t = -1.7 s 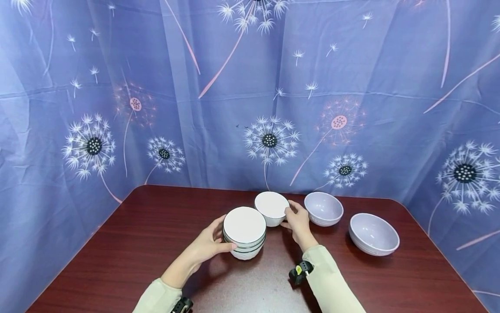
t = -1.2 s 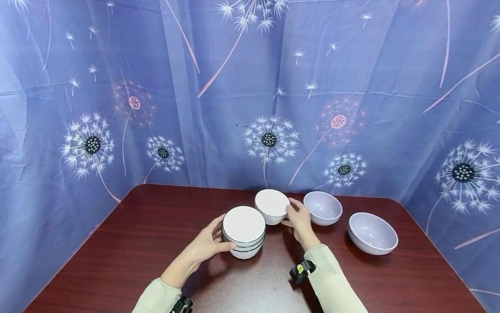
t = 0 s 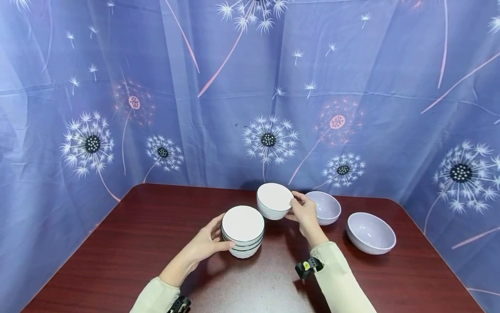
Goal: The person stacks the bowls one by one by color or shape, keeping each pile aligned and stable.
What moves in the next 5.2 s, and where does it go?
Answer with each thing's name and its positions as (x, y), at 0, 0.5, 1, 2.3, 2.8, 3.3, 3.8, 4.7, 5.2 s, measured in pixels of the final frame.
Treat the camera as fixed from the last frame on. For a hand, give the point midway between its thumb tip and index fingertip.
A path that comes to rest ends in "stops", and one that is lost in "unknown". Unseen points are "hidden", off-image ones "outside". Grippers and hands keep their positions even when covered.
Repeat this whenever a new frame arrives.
white bowl with dark rim: (275, 201) (272, 197) (270, 195) (252, 202) (244, 209) (241, 213) (240, 217) (241, 219) (243, 221)
right hand: (294, 198) (291, 194) (289, 191) (271, 195) (265, 199) (261, 202) (260, 204) stops

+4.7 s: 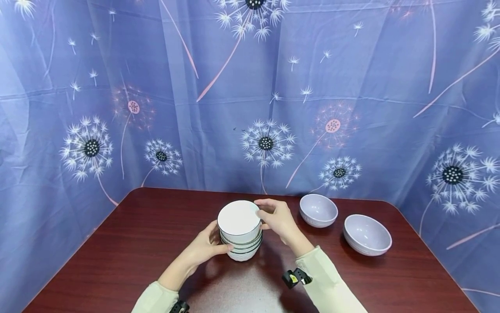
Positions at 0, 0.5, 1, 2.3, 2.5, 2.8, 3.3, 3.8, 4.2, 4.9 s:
left hand: (231, 232) (232, 232) (231, 232) (222, 206) (224, 201) (233, 199) (252, 199) (266, 203) (273, 206) (290, 204)
right hand: (258, 207) (259, 209) (262, 208) (279, 201) (284, 201) (292, 202) (307, 204) (318, 205) (323, 206) (345, 206)

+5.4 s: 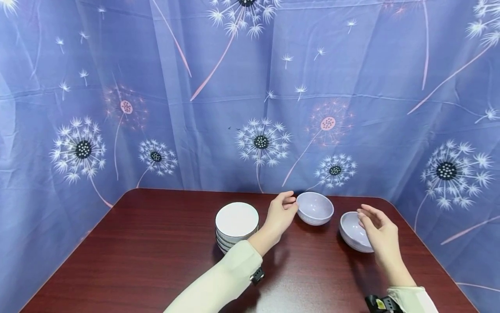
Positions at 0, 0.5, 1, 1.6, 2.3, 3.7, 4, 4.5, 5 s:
lavender bowl: (315, 209) (315, 209) (315, 208) (315, 207) (315, 207) (305, 217) (303, 222) (300, 230) (296, 235)
left hand: (299, 198) (300, 196) (301, 203) (305, 209) (304, 210) (293, 219) (290, 225) (286, 231) (283, 236)
right hand: (362, 209) (381, 215) (388, 228) (387, 236) stops

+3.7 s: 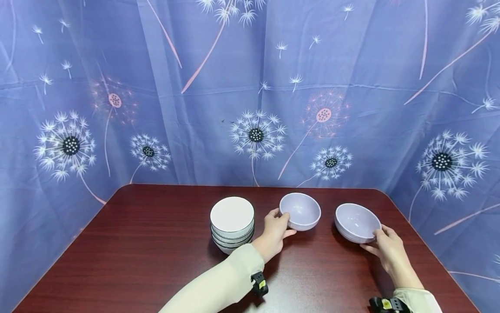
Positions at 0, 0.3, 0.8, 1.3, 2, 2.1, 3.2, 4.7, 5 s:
lavender bowl: (300, 211) (298, 217) (295, 224) (291, 229) stops
lavender bowl: (358, 223) (358, 224) (358, 224) (358, 223) (358, 223) (358, 224) (347, 215) (322, 208) (320, 207)
left hand: (288, 213) (286, 219) (281, 226) (278, 231) (277, 233) (277, 232) (277, 231) (282, 231) (282, 232)
right hand: (380, 229) (381, 230) (381, 229) (380, 228) (381, 228) (381, 228) (368, 219) (341, 205) (340, 203)

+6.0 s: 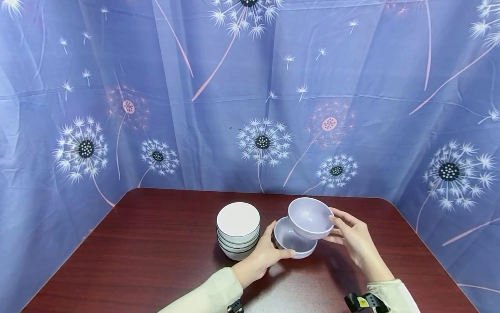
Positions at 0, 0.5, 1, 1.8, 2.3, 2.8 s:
lavender bowl: (311, 218) (303, 223) (297, 227) stops
right hand: (331, 212) (323, 215) (318, 217) (317, 218) stops

